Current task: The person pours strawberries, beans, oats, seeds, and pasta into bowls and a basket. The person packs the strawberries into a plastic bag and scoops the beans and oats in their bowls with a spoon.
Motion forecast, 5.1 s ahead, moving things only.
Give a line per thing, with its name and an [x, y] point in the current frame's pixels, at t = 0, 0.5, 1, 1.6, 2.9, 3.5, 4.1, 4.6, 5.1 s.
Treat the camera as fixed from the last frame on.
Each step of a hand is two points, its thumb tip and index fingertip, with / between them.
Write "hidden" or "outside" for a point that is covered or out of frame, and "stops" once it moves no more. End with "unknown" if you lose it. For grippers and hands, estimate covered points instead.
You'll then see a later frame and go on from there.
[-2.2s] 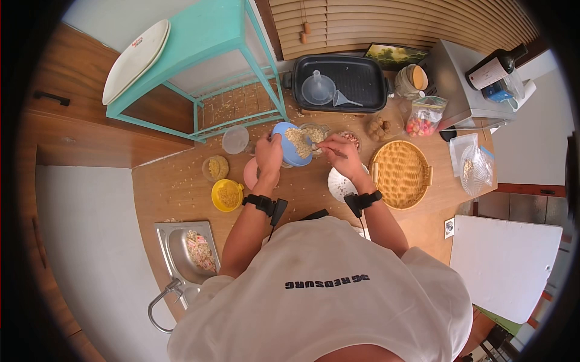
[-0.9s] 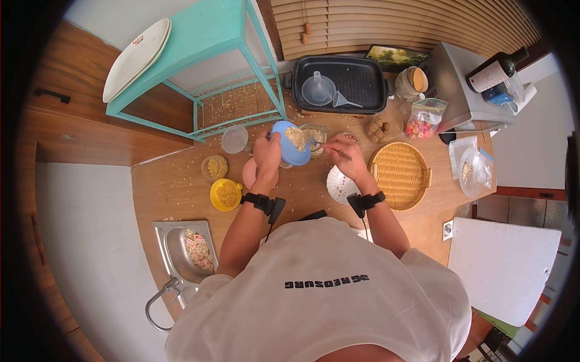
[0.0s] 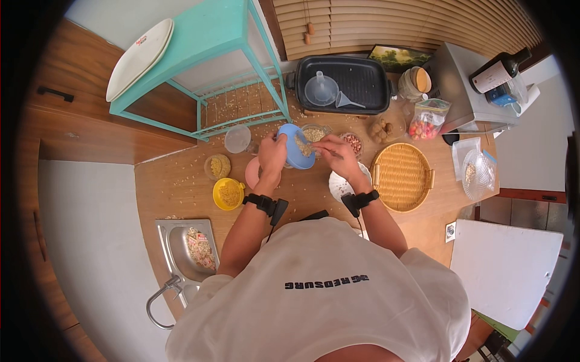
blue plastic bowl: [296, 147] [296, 145] [297, 143] [298, 141] [298, 141] [292, 148] [292, 186] [297, 194] [304, 189]
metal spoon: [318, 148] [325, 151] [330, 146] [322, 152] [323, 154] [335, 148] [337, 147] [327, 149] [314, 162]
left hand: [282, 135]/[279, 134] [284, 133]/[281, 132] [286, 130]/[282, 129] [292, 127]/[285, 125] [295, 127]/[288, 123] [281, 137]/[277, 134] [279, 187]/[281, 180] [287, 199]/[288, 199] [271, 204]/[276, 203]
right hand: [320, 151]/[315, 145] [325, 153]/[320, 147] [333, 151]/[328, 146] [325, 155]/[320, 149] [329, 157]/[323, 152] [337, 153]/[332, 148] [341, 148]/[336, 147] [337, 146]/[330, 146] [327, 161]/[321, 162]

